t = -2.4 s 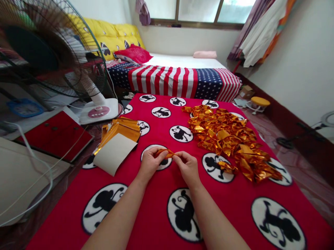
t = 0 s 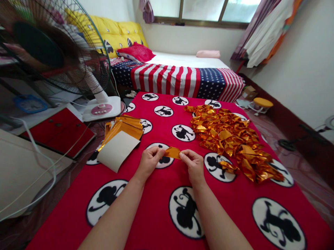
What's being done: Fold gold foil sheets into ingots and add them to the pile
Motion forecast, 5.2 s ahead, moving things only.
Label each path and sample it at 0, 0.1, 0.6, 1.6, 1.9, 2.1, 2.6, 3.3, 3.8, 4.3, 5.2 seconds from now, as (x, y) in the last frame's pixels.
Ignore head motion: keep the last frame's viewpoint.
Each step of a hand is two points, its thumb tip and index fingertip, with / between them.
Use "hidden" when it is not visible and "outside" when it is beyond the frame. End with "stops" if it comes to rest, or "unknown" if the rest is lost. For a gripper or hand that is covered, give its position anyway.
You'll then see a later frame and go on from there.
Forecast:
left hand: (165, 149)/(158, 160) (166, 149)/(161, 161) (171, 154)/(169, 162) (171, 156)/(171, 151) (171, 156)/(171, 150) (169, 155)/(171, 149) (163, 154)/(170, 150) (166, 150)/(164, 155) (166, 152)/(165, 156) stops
right hand: (180, 154)/(180, 156) (180, 154)/(180, 157) (177, 153)/(177, 159) (177, 153)/(177, 153) (175, 155)/(175, 152) (175, 154)/(174, 151) (178, 156)/(174, 154) (182, 150)/(180, 153) (183, 153)/(183, 157) (183, 155)/(183, 159) (181, 156)/(185, 161)

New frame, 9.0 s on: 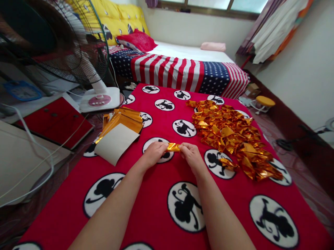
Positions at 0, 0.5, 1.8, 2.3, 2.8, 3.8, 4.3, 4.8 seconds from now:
folded gold foil ingot: (174, 147) (173, 147) (173, 143) (172, 144) (173, 143) (181, 139) (181, 142) (179, 142)
left hand: (169, 143)/(165, 154) (169, 143)/(164, 153) (166, 139)/(163, 146) (166, 139)/(166, 147) (167, 138)/(165, 145) (174, 135)/(171, 139) (175, 139)/(175, 137) (175, 138)/(178, 139)
right hand: (179, 146)/(183, 155) (179, 146)/(183, 155) (181, 142)/(180, 143) (180, 143)/(179, 145) (181, 142)/(180, 144) (189, 141)/(188, 143) (188, 141)/(187, 143) (187, 141)/(184, 144)

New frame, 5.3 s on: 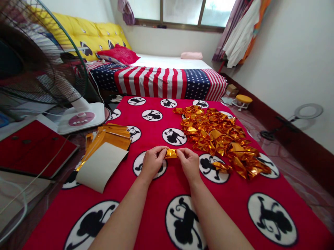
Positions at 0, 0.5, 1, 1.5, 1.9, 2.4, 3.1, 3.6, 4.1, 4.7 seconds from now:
left hand: (166, 150)/(169, 149) (165, 149)/(168, 148) (164, 148)/(167, 148) (164, 147)/(164, 150) (166, 150)/(163, 159) (170, 154)/(164, 142) (173, 159)/(171, 148) (173, 159)/(171, 150) (174, 160)/(170, 145) (170, 157)/(169, 145)
right hand: (178, 150)/(175, 153) (177, 150)/(175, 152) (176, 151)/(173, 149) (179, 150)/(177, 148) (179, 150)/(176, 147) (178, 150)/(176, 148) (176, 152)/(174, 150) (176, 152)/(173, 151) (176, 152)/(174, 150) (173, 155)/(176, 145)

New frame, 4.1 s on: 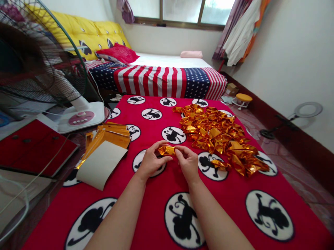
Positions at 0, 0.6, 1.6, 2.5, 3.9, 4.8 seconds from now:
left hand: (173, 158)/(169, 144) (169, 155)/(168, 143) (169, 155)/(168, 146) (166, 150)/(162, 139) (163, 148)/(162, 149) (161, 149)/(161, 139)
right hand: (175, 150)/(173, 148) (172, 153)/(175, 143) (170, 155)/(171, 146) (176, 149)/(174, 147) (179, 149)/(178, 150) (180, 149)/(176, 149)

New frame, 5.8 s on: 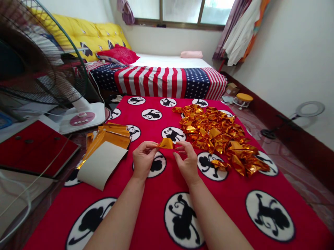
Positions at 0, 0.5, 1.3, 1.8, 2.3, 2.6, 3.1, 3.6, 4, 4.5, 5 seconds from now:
folded gold foil ingot: (166, 144) (168, 146) (174, 144) (171, 145) (171, 142) (170, 139) (177, 110) stops
left hand: (160, 147)/(157, 147) (159, 148)/(159, 150) (153, 143)/(157, 146) (155, 141)/(158, 146) (156, 142)/(158, 147) (156, 142)/(158, 147) (156, 142)/(158, 147) (157, 142)/(158, 147) (156, 141)/(158, 147) (153, 144)/(155, 146) (120, 169)/(109, 149)
right hand: (176, 152)/(177, 144) (180, 150)/(177, 147) (182, 149)/(182, 155) (180, 149)/(181, 155) (180, 147)/(179, 152) (181, 141)/(180, 146) (184, 111)/(185, 112) (187, 113)/(187, 112) (170, 135)/(169, 131) (170, 156)/(166, 155) (170, 157)/(165, 156)

